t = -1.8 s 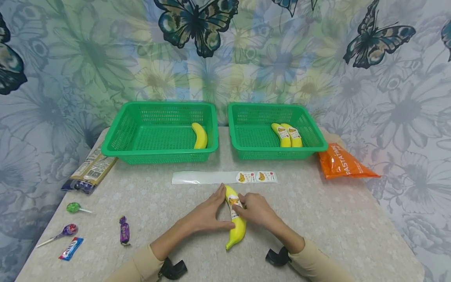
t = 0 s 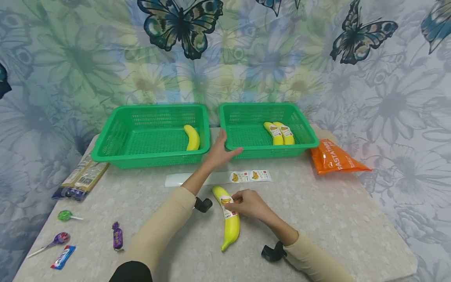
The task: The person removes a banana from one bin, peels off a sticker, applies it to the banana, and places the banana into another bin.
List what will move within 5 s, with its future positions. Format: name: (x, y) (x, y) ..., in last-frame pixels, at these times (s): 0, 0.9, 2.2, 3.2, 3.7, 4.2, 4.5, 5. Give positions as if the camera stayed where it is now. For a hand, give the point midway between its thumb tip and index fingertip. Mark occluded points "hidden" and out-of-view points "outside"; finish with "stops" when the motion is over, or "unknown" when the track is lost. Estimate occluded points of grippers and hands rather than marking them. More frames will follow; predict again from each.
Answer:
yellow banana with sticker: (232, 218) (233, 219) (260, 172) (265, 121) (263, 127) (263, 133) stops
right hand: (223, 204) (221, 205) (249, 158) (258, 113) (256, 121) (257, 127) (259, 130) (260, 130)

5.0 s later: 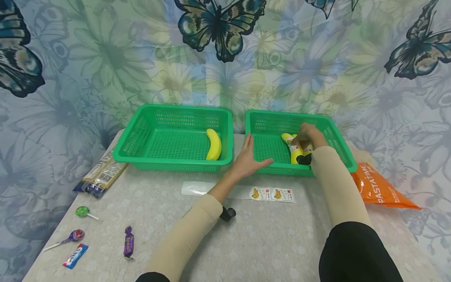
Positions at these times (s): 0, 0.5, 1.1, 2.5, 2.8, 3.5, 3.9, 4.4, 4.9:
right hand: (289, 142) (289, 143) (288, 137) (272, 143) (269, 145) (261, 150) (257, 151) (242, 146) (216, 135)

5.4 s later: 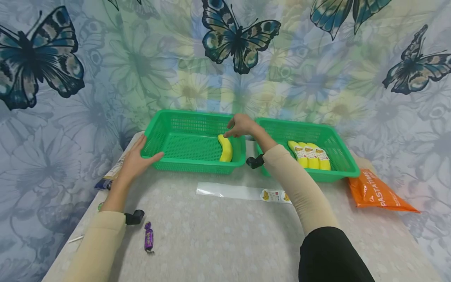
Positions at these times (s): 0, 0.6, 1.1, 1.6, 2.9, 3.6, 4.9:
yellow banana: (227, 148) (227, 148) (227, 148) (226, 150) (224, 144) (237, 137) (264, 183)
right hand: (220, 133) (216, 135) (218, 138) (216, 141) (217, 137) (230, 129) (254, 169)

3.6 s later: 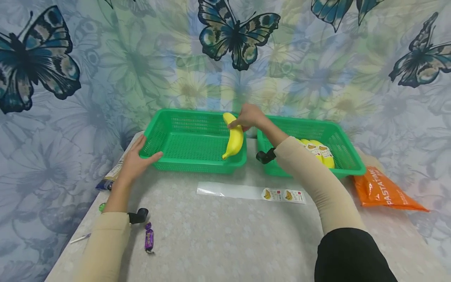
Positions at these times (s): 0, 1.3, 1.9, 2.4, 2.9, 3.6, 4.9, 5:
yellow banana: (236, 136) (264, 182) (263, 213) (263, 227) (264, 229) stops
right hand: (229, 128) (254, 169) (253, 197) (254, 212) (255, 214) stops

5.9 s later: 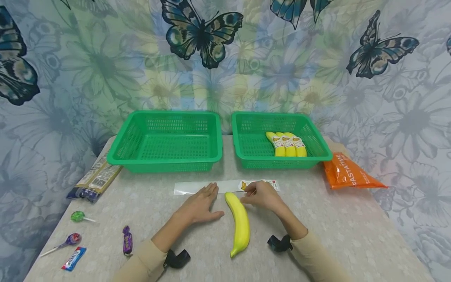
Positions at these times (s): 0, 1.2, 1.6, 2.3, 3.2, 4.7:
white banana-print sticker: (246, 185) (245, 187) (248, 186) (256, 184) (256, 184) (253, 199)
left hand: (215, 199) (215, 199) (215, 200) (215, 199) (215, 197) (231, 211)
right hand: (237, 196) (237, 184) (237, 183) (247, 178) (250, 176) (248, 191)

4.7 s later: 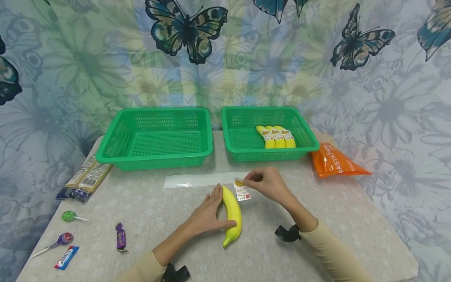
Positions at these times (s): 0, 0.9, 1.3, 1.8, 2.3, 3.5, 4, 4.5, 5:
white banana-print sticker: (242, 190) (231, 204) (231, 204) (230, 203) (229, 203) (231, 206) stops
right hand: (238, 183) (227, 195) stops

